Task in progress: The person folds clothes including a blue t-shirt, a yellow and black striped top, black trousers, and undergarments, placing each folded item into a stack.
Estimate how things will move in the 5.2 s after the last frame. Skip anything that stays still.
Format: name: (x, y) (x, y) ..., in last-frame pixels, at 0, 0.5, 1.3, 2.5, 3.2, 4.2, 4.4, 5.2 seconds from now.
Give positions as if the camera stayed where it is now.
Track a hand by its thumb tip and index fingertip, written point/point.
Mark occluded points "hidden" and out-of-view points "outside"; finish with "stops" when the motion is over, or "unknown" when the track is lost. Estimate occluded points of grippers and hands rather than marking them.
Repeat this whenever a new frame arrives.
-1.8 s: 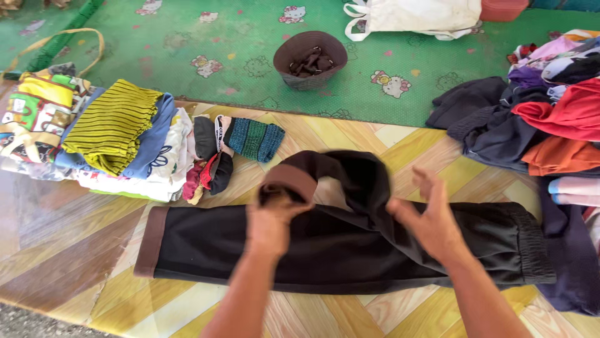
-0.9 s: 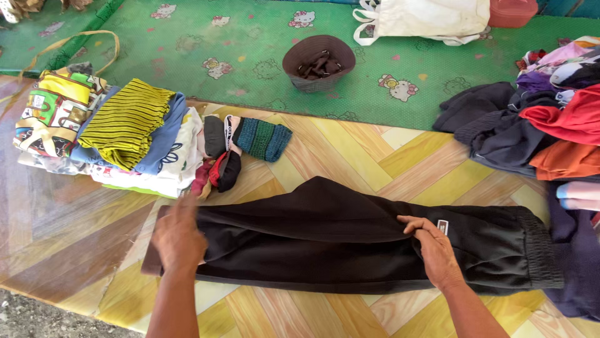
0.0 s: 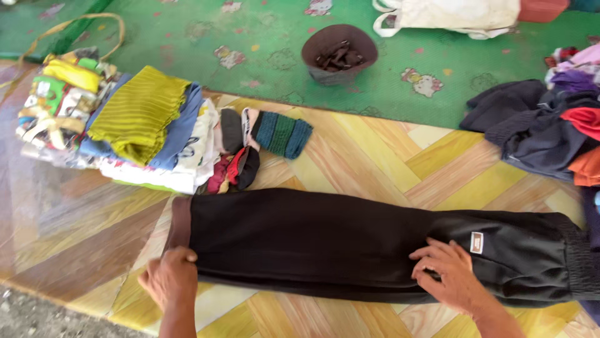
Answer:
black trousers with brown cuffs: (375, 252) (381, 242) (381, 245) (449, 254) (432, 258) (423, 257) (450, 266) (432, 261)
left hand: (181, 265)/(193, 256) (203, 231)/(173, 232) (250, 206)/(241, 172) (309, 232)/(300, 215) (306, 233)/(312, 219) (457, 248)/(431, 217) (422, 237)/(422, 213) (414, 265)/(406, 231)
right hand: (418, 275)/(418, 275) (345, 265)/(337, 241) (322, 262)/(306, 246) (409, 250)/(417, 224) (388, 263)/(386, 234) outside/(444, 335) (470, 273)/(457, 259) (438, 248)/(443, 220)

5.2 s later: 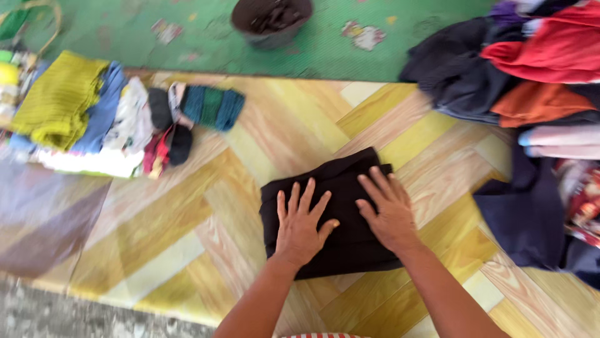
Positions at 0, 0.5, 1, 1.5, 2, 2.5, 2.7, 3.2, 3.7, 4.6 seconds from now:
black trousers with brown cuffs: (336, 216) (336, 218) (260, 203) (68, 64) (93, 93) (89, 90) (93, 87) (68, 98) (62, 112) (62, 112)
left hand: (334, 222)/(325, 191) (287, 219)/(277, 217) (190, 222)/(207, 205) outside/(20, 109) (45, 135)/(47, 137) (74, 88)/(52, 71) (85, 97)/(59, 79) (108, 105)/(81, 82) (273, 164)/(272, 143) (375, 223)/(377, 197)
right hand: (358, 204)/(362, 176) (369, 211)/(406, 200) (295, 187)/(307, 173) (145, 40)/(135, 65) (92, 102)/(107, 73) (89, 112)/(96, 76) (87, 115)/(100, 80) (142, 145)/(152, 116) (265, 181)/(273, 157) (469, 198)/(496, 201)

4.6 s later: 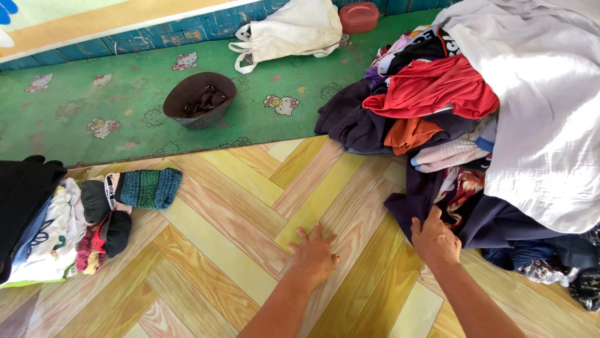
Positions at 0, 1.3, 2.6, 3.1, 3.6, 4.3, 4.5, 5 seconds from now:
white underwear with lettered waistband: hidden hidden hidden (328, 274) (328, 274) (240, 301) (243, 294) (234, 289)
red satin underwear: (433, 90) (416, 140) (347, 198) (333, 256) (225, 280) (280, 280) (287, 269) (295, 273)
bunch of dark and patterned clothes: (389, 94) (404, 101) (332, 140) (327, 154) stops
left hand: (337, 260)/(334, 235) (331, 235)/(319, 211) (313, 257)/(298, 223) (321, 259)/(302, 213) (162, 268)/(171, 253) (202, 292)/(199, 270) (201, 287)/(194, 276) (198, 276)/(197, 264)
right hand: (411, 220)/(432, 217) (422, 158)/(430, 139) (357, 211)/(359, 172) (333, 254)/(321, 221) (280, 246)/(294, 235) (292, 248)/(297, 233) (297, 281)/(287, 255) (262, 273)/(246, 258)

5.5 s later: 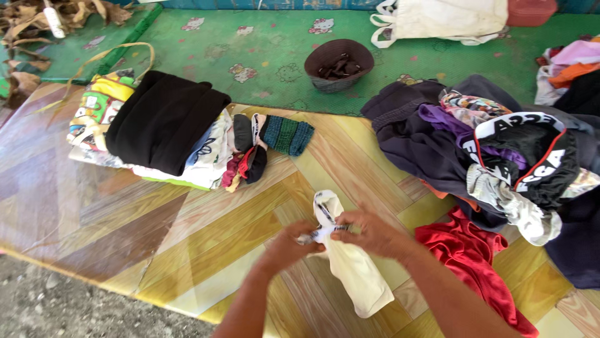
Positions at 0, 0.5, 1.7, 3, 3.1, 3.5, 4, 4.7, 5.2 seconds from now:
white underwear with lettered waistband: (349, 255) (339, 225) (337, 235) (337, 226) (337, 223) (338, 224) (338, 215) stops
left hand: (321, 249)/(320, 232) (282, 213)/(274, 209) (295, 265)/(292, 255) (324, 260)/(326, 247) (320, 253)/(325, 244) (319, 243)/(321, 235) (322, 252)/(324, 240) (314, 231)/(318, 228) (312, 232)/(318, 227)
right hand: (337, 239)/(339, 231) (392, 190)/(397, 189) (389, 261)/(389, 253) (357, 260)/(354, 245) (359, 254)/(355, 244) (356, 243)/(355, 238) (353, 247)/(353, 231) (360, 231)/(355, 226) (356, 234)/(353, 226)

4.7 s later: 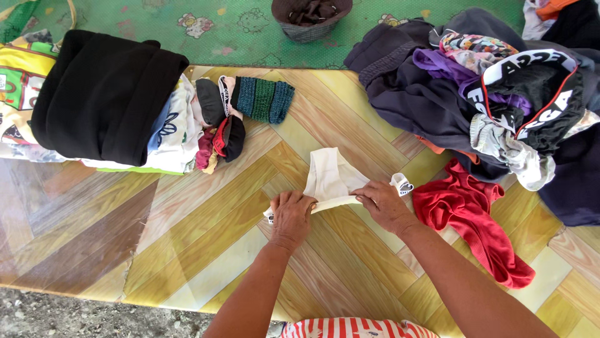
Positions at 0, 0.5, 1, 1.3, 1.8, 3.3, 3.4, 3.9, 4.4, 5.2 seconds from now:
white underwear with lettered waistband: (333, 183) (330, 183) (330, 184) (329, 180) (315, 187) (353, 165) (351, 166) (357, 170) (344, 180) (333, 178)
left hand: (311, 207)/(315, 203) (309, 209)/(315, 202) (303, 213)/(306, 197) (300, 213)/(297, 198) (303, 204)/(306, 198) (340, 162)/(337, 156) (336, 158)/(333, 158) (357, 169)/(348, 154) (333, 166)/(342, 168) (319, 173)/(333, 174)
right hand: (359, 200)/(354, 195) (356, 204)/(352, 196) (367, 204)/(355, 190) (359, 187)/(360, 178) (331, 187)/(329, 173) (365, 150)/(351, 147) (365, 151)/(352, 149) (359, 148)/(353, 149) (366, 148)/(345, 148) (352, 157)/(334, 153)

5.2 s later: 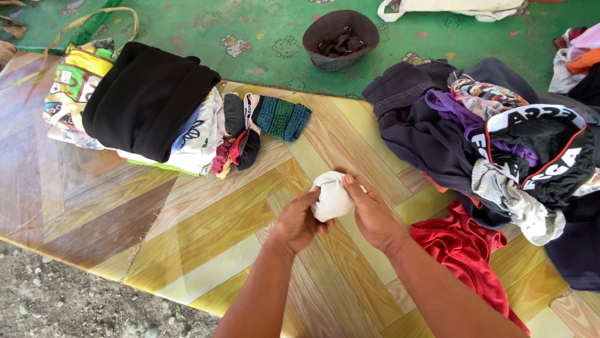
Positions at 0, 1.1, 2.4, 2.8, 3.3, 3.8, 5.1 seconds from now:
white underwear with lettered waistband: (332, 196) (341, 199) (342, 196) (340, 207) (314, 198) (208, 122) (228, 151)
red satin underwear: (464, 249) (464, 249) (464, 249) (464, 249) (464, 249) (464, 249) (481, 257)
left hand: (319, 190)/(333, 193) (322, 185)/(337, 193) (334, 192)/(334, 188) (325, 192)/(331, 195) (307, 200)/(312, 191) (220, 140)/(213, 127) (448, 254)/(449, 221)
right hand: (351, 178)/(336, 172) (357, 167)/(352, 171) (350, 181)/(346, 175) (360, 174)/(350, 179) (330, 184)/(326, 181) (270, 189)/(267, 177) (459, 263)/(471, 235)

